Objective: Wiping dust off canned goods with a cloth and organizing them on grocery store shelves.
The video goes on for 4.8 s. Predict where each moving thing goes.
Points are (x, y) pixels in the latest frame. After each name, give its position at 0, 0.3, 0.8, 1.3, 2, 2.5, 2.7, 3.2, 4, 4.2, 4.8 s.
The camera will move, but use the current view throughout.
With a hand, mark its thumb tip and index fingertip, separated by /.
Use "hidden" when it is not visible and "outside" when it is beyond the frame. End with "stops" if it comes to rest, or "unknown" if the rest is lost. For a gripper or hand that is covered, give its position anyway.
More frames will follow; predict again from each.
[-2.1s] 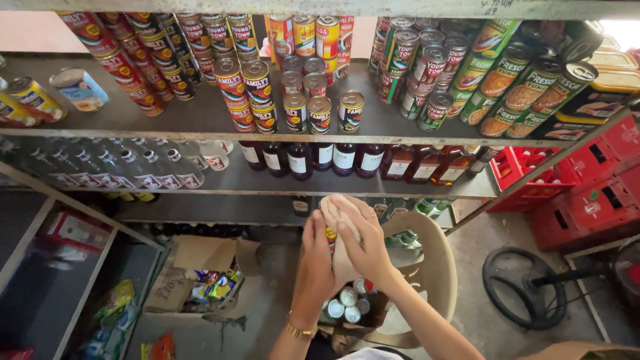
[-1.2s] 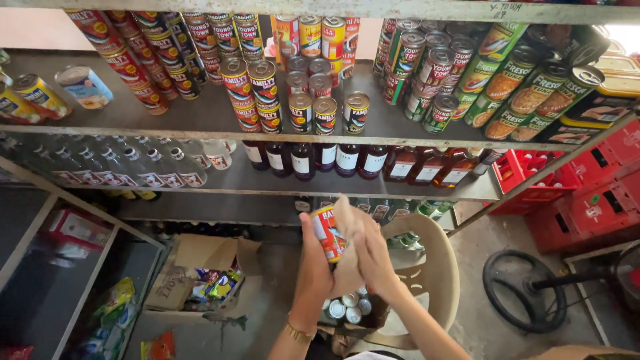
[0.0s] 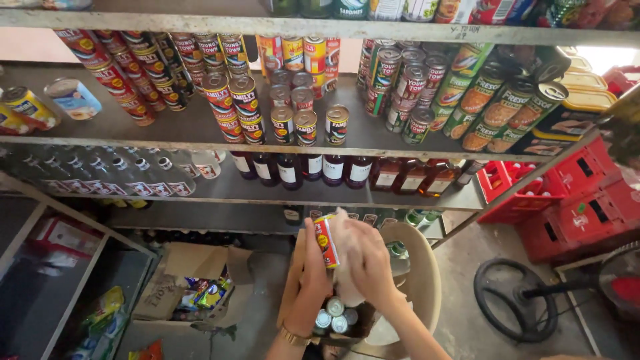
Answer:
red Family's sardine can: (327, 241) (332, 237) (336, 240) (337, 233) (331, 237) (334, 239) (331, 232) (322, 231) (314, 240) (299, 236) (276, 226)
beige cloth: (345, 255) (351, 249) (351, 241) (345, 243) (349, 238) (350, 232) (351, 247) (334, 237) (326, 226) (326, 269) (245, 206)
left hand: (308, 226)/(335, 226) (313, 220)/(331, 218) (321, 221)/(337, 224) (328, 216)/(336, 220) (313, 220)/(333, 219) (316, 217)/(334, 219) (339, 250)/(315, 211) (334, 247)/(314, 219) (311, 238)/(312, 222) (281, 223)/(304, 224) (246, 213)/(257, 202)
right hand: (354, 243)/(348, 227) (352, 238)/(349, 217) (363, 241)/(357, 213) (358, 241)/(356, 237) (346, 223)/(345, 215) (343, 224)/(344, 214) (351, 227)/(354, 215) (332, 248)/(332, 242) (331, 245)/(321, 238) (319, 264)/(309, 257) (253, 227)/(243, 206)

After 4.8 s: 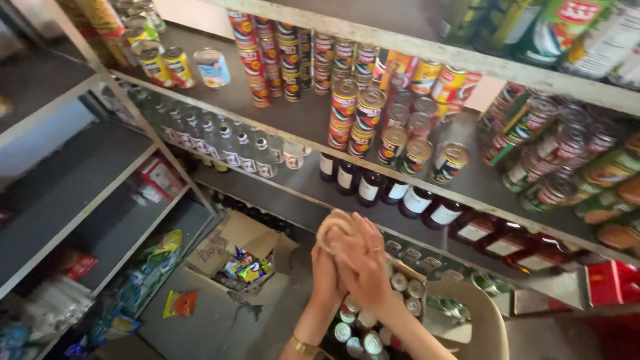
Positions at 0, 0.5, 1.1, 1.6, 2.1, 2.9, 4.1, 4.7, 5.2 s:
red Family's sardine can: (352, 255) (336, 240) (339, 239) (347, 234) (345, 236) (394, 251) (430, 283) (428, 288) (426, 268)
beige cloth: (336, 232) (354, 237) (362, 242) (369, 238) (363, 232) (428, 276) (439, 308) (447, 311) (435, 291)
left hand: (330, 234)/(343, 225) (353, 246)/(342, 227) (356, 249)/(347, 225) (360, 245)/(351, 220) (356, 251)/(345, 223) (401, 241)/(393, 231) (421, 256)/(433, 257) (435, 277)/(439, 277) (409, 252)/(431, 260)
right hand: (337, 255)/(334, 232) (365, 228)/(356, 217) (352, 235)/(345, 226) (359, 222)/(354, 215) (358, 222)/(354, 214) (446, 244)/(439, 233) (448, 295)/(452, 272) (469, 292)/(471, 269) (437, 312)/(433, 289)

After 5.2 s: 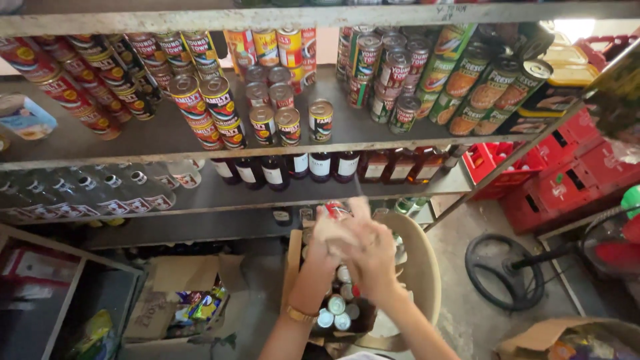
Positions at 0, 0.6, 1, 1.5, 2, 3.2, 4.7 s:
red Family's sardine can: (336, 216) (335, 223) (329, 223) (317, 227) hidden (316, 254) (319, 291)
beige cloth: (340, 232) (354, 241) (350, 237) (319, 238) (309, 238) (332, 238) (337, 287)
left hand: (316, 210)/(337, 208) (311, 211)/(332, 208) (309, 213)/(335, 210) (318, 239)/(312, 218) (317, 258)/(307, 236) (336, 264)/(317, 242) (324, 286)/(322, 280)
right hand: (349, 249)/(337, 231) (361, 263)/(353, 249) (361, 265)/(344, 253) (321, 263)/(311, 259) (314, 258)/(310, 240) (333, 240)/(327, 227) (334, 282)/(338, 266)

